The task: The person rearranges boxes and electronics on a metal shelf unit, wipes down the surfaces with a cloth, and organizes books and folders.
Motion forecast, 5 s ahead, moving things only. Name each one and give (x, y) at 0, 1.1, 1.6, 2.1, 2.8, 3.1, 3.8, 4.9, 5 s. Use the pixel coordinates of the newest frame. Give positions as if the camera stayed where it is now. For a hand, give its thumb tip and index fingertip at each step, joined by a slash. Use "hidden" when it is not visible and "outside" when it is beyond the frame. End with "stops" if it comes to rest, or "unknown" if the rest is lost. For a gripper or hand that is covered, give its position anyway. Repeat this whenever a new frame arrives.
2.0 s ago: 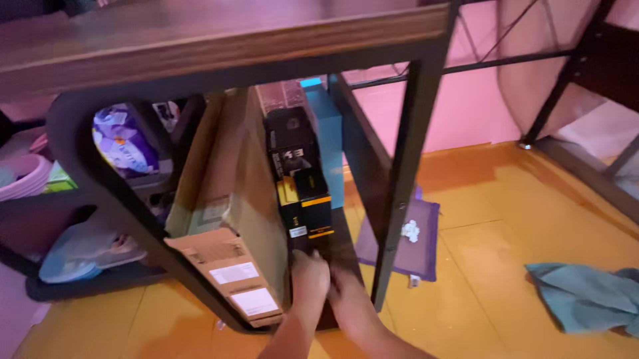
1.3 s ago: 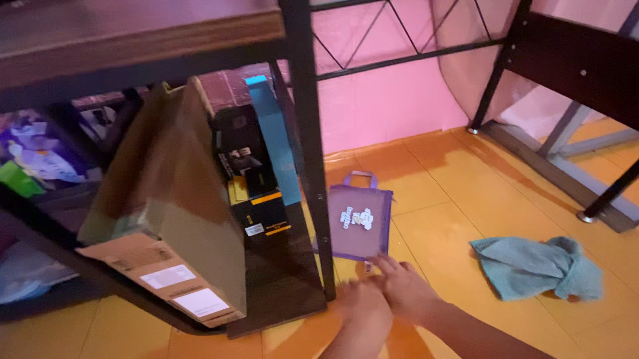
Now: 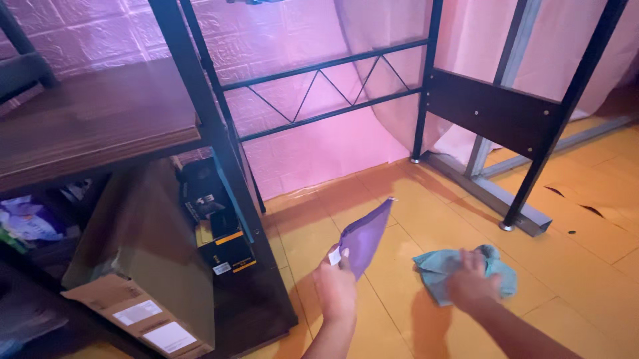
purple zip pouch: (364, 239) (356, 221) (448, 154) outside outside outside outside outside hidden
teal cleaning cloth: (454, 272) (382, 260) (440, 188) (579, 17) outside outside outside (273, 208) (296, 179)
left hand: (344, 253)/(339, 246) (367, 252)/(367, 233) (459, 205)/(483, 150) outside outside outside outside (158, 122)/(52, 31) (174, 180)/(116, 75)
right hand: (453, 287)/(454, 274) (369, 270)/(374, 241) (425, 203)/(431, 164) (548, 23)/outside unknown

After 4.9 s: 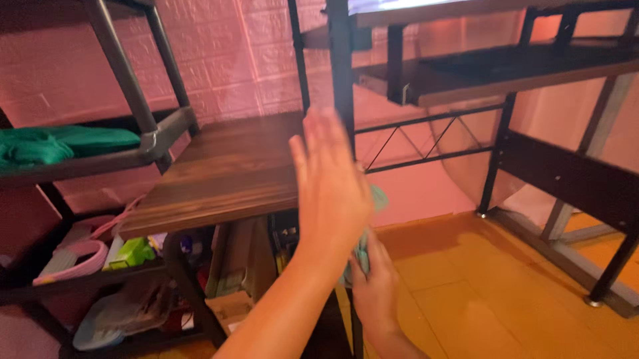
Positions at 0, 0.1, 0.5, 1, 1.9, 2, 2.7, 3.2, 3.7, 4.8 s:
teal cleaning cloth: (365, 234) (383, 213) (378, 237) (366, 288) (368, 353) (351, 350) (322, 303) (301, 328) outside (383, 333)
left hand: (354, 166)/(318, 119) (360, 199)/(354, 143) (345, 276)/(358, 232) (359, 247)/(347, 231) (357, 294)/(337, 305) (338, 291)/(328, 297) outside/(303, 351) outside (289, 340)/(290, 334) (285, 328)/(282, 318)
right hand: (353, 251)/(366, 222) (355, 261)/(363, 246) (355, 273)/(376, 245) (354, 313)/(365, 286) outside outside/(340, 358) (317, 312)/(323, 288) (298, 357)/(288, 331) outside outside/(351, 339)

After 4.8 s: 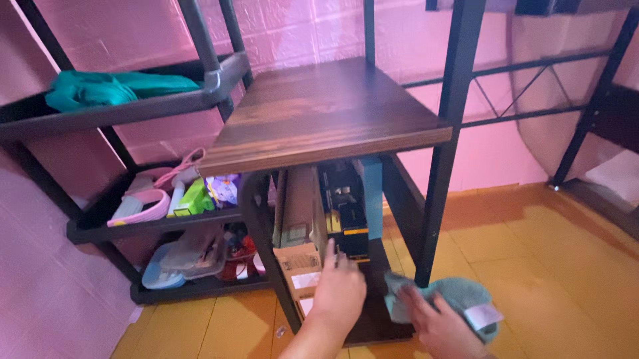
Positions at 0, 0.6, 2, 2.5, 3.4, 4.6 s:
teal cleaning cloth: (447, 301) (457, 310) outside hidden hidden hidden
left hand: (352, 287)/(346, 278) (406, 293)/(371, 262) outside unknown
right hand: (428, 334)/(412, 305) (426, 314)/(410, 284) outside unknown

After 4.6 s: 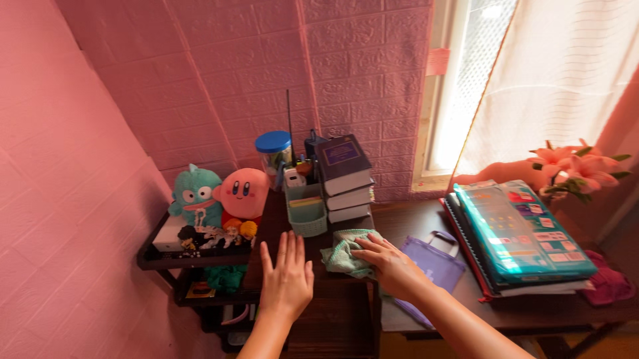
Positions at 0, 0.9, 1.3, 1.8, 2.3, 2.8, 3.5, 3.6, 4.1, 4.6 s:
teal cleaning cloth: (349, 253) (318, 260) (337, 262) (342, 265) (346, 272) (344, 279) (348, 303) (345, 312) (332, 320) (326, 320)
left hand: (308, 262)/(296, 236) (282, 253)/(261, 240) (290, 260)/(269, 241) (290, 263)/(272, 242) (304, 274)/(297, 249) (305, 275)/(299, 254) (303, 285)/(295, 270) (304, 289)/(297, 274) (302, 319)/(292, 302) (303, 316)/(296, 299)
right hand: (375, 265)/(352, 252) (318, 285)/(292, 275) (350, 281)/(329, 268) (347, 280)/(330, 267) (326, 281)/(320, 261) (328, 282)/(323, 269) (330, 294)/(322, 288) (328, 302)/(317, 296) (319, 323)/(309, 314) (316, 325)/(310, 312)

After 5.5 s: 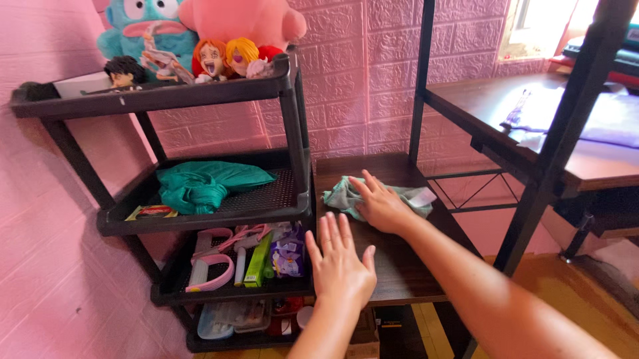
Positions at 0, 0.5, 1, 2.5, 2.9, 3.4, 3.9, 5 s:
teal cleaning cloth: (377, 197) (366, 180) (376, 175) (407, 176) (403, 224) (385, 275) (454, 261) (415, 185)
left hand: (370, 246)/(338, 213) (373, 217)/(339, 193) (364, 219)/(339, 198) (342, 215)/(339, 207) (343, 201)/(341, 203) (345, 219)/(341, 214) (373, 213)/(358, 207) (347, 179)/(348, 183)
right hand: (360, 207)/(353, 179) (352, 190)/(339, 178) (362, 183)/(355, 171) (399, 190)/(401, 185) (390, 242)/(374, 216) (370, 307)/(336, 285) (416, 267)/(426, 241) (390, 180)/(395, 163)

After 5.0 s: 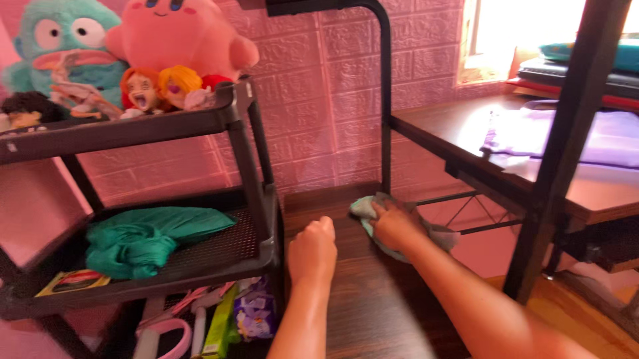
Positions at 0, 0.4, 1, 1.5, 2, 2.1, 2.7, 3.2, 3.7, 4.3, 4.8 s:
teal cleaning cloth: (399, 224) (398, 226) (386, 210) (376, 202) (344, 201) (339, 204) (361, 242) (406, 339) (454, 295) outside (367, 356)
left hand: (322, 228)/(324, 233) (326, 229)/(325, 235) (331, 236)/(329, 226) (347, 209)/(328, 213) (330, 209)/(313, 208) (323, 208)/(312, 208) (316, 211)/(315, 215) (329, 253)/(325, 248) (333, 268)/(328, 252) (358, 278)/(344, 273) (310, 272)/(303, 273)
right hand: (371, 222)/(374, 201) (371, 224)/(371, 204) (365, 212)/(365, 196) (355, 204)/(363, 192) (321, 220)/(309, 211) (313, 221)/(306, 208) (313, 260)/(311, 250) outside/(314, 353) (398, 281)/(406, 243) outside/(423, 351) outside

